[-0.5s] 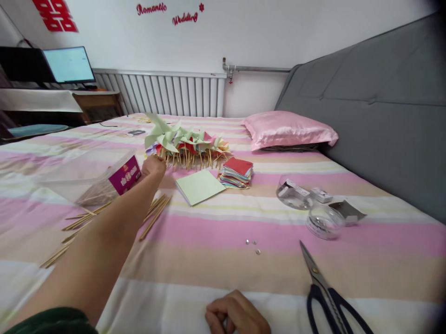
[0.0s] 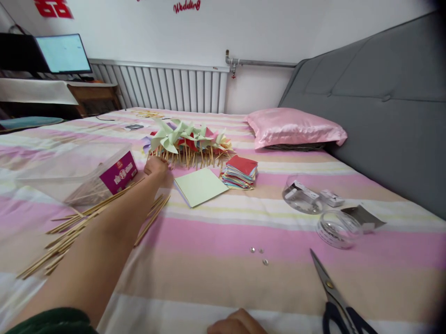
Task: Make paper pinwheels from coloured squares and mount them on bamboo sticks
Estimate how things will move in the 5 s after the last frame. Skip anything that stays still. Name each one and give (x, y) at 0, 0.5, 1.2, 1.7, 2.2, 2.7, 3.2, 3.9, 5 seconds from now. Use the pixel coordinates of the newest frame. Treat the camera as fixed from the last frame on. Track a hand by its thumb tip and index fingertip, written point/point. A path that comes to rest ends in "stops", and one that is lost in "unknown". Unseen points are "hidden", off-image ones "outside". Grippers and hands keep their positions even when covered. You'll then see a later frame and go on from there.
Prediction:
left hand: (170, 160)/(165, 159) (164, 171)/(161, 172) outside/(157, 320) outside/(151, 322) outside/(153, 317) outside/(154, 318) outside/(150, 321) outside/(147, 321) (151, 329)/(157, 304)

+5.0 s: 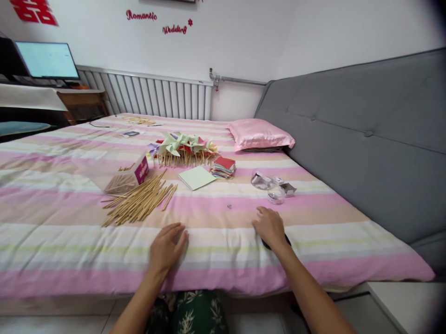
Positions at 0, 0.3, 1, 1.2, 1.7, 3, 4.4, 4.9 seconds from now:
black-handled scissors: (273, 241) (292, 227) (294, 215) stops
red paper square: (225, 162) (225, 162) (225, 162) (221, 161) (221, 163) (218, 185) (223, 194) (223, 197)
left hand: (186, 231)/(185, 227) (206, 208)/(205, 206) (213, 180)/(214, 183) (214, 180)/(215, 184) (215, 182)/(216, 185) (207, 173)/(220, 177) (224, 184)/(225, 185) (222, 184)/(224, 187)
right hand: (252, 219)/(253, 209) (284, 228)/(274, 220) (230, 166)/(229, 163) (223, 161)/(223, 158) (219, 166)/(221, 163) (226, 176)/(225, 177) (233, 189)/(230, 189) (230, 189)/(230, 192)

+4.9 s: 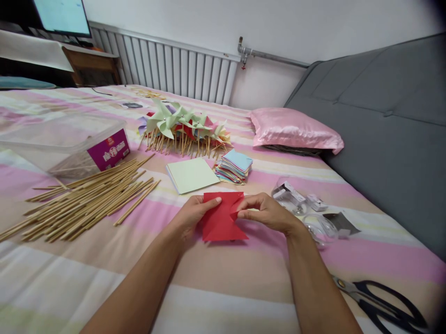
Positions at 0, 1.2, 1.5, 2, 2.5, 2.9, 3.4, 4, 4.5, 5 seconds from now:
red paper square: (224, 216) (225, 214) (224, 212) (221, 209) (220, 200) stops
left hand: (223, 199)/(227, 204) (229, 210)/(228, 206) (229, 211)/(226, 207) (227, 206)/(225, 201) (223, 198)/(221, 191) stops
right hand: (237, 215)/(237, 219) (233, 214)/(236, 217) (233, 213)/(236, 217) (230, 208)/(230, 205) (226, 198)/(231, 177) (227, 197)/(230, 177) (226, 198)/(229, 179) (227, 197)/(229, 181) (227, 197)/(232, 180) (227, 195)/(228, 194)

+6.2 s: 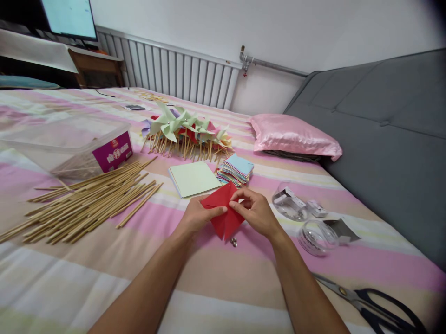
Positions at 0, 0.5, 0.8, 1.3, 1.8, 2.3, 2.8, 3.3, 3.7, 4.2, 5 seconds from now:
red paper square: (226, 210) (226, 210) (225, 210) (223, 206) (224, 207) (211, 197) (212, 196) (214, 196) (216, 196) (218, 196) (214, 195)
left hand: (229, 207)/(227, 201) (230, 208)/(226, 201) (228, 207)/(226, 199) (226, 204)/(222, 198) (226, 205)/(223, 199) (213, 194)/(208, 191) (216, 195)/(211, 192) (218, 196)/(212, 192) (221, 197)/(216, 191) (221, 198)/(219, 192) (217, 193)/(214, 189)
right hand: (231, 202)/(232, 203) (232, 203)/(232, 204) (231, 203)/(231, 204) (232, 199)/(234, 179) (236, 195)/(237, 178) (233, 204)/(227, 200) (224, 210)/(219, 208) (222, 200)/(223, 204) (224, 198)/(226, 204) (224, 197)/(228, 205) (225, 195)/(242, 186)

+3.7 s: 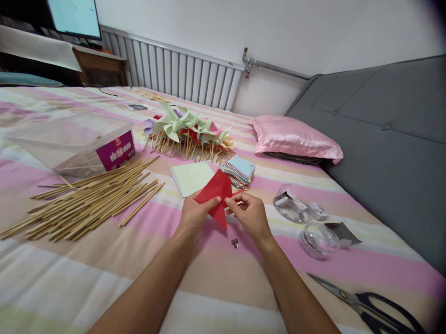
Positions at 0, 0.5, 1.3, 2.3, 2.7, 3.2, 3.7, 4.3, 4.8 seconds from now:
red paper square: (219, 197) (221, 197) (217, 195) (231, 209) (234, 217) (227, 210) (210, 195) (215, 196) (220, 196)
right hand: (226, 198)/(228, 205) (226, 197)/(230, 206) (229, 195)/(245, 187) (237, 204)/(239, 206) (235, 211)/(241, 214) (240, 197)/(237, 191) (230, 209)/(226, 200) (223, 204)/(225, 206) (225, 197)/(228, 203)

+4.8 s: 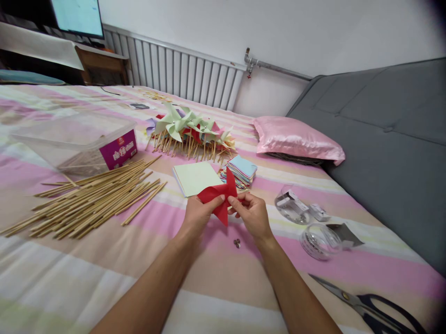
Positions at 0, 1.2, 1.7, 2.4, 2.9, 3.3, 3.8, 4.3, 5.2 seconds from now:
red paper square: (223, 196) (221, 196) (227, 197) (235, 211) (234, 215) (219, 198) (219, 196) (220, 194) (226, 194)
left hand: (227, 196)/(224, 191) (225, 195)/(223, 193) (228, 197)/(227, 191) (236, 203)/(231, 210) (237, 212)/(232, 216) (219, 195)/(217, 198) (219, 194)/(217, 196) (222, 194)/(220, 200) (230, 197)/(228, 199)
right hand: (229, 196)/(231, 203) (227, 197)/(235, 201) (232, 195)/(245, 182) (238, 204)/(242, 185) (234, 208)/(239, 184) (242, 194)/(244, 187) (221, 213)/(217, 209) (225, 198)/(223, 205) (228, 197)/(228, 206)

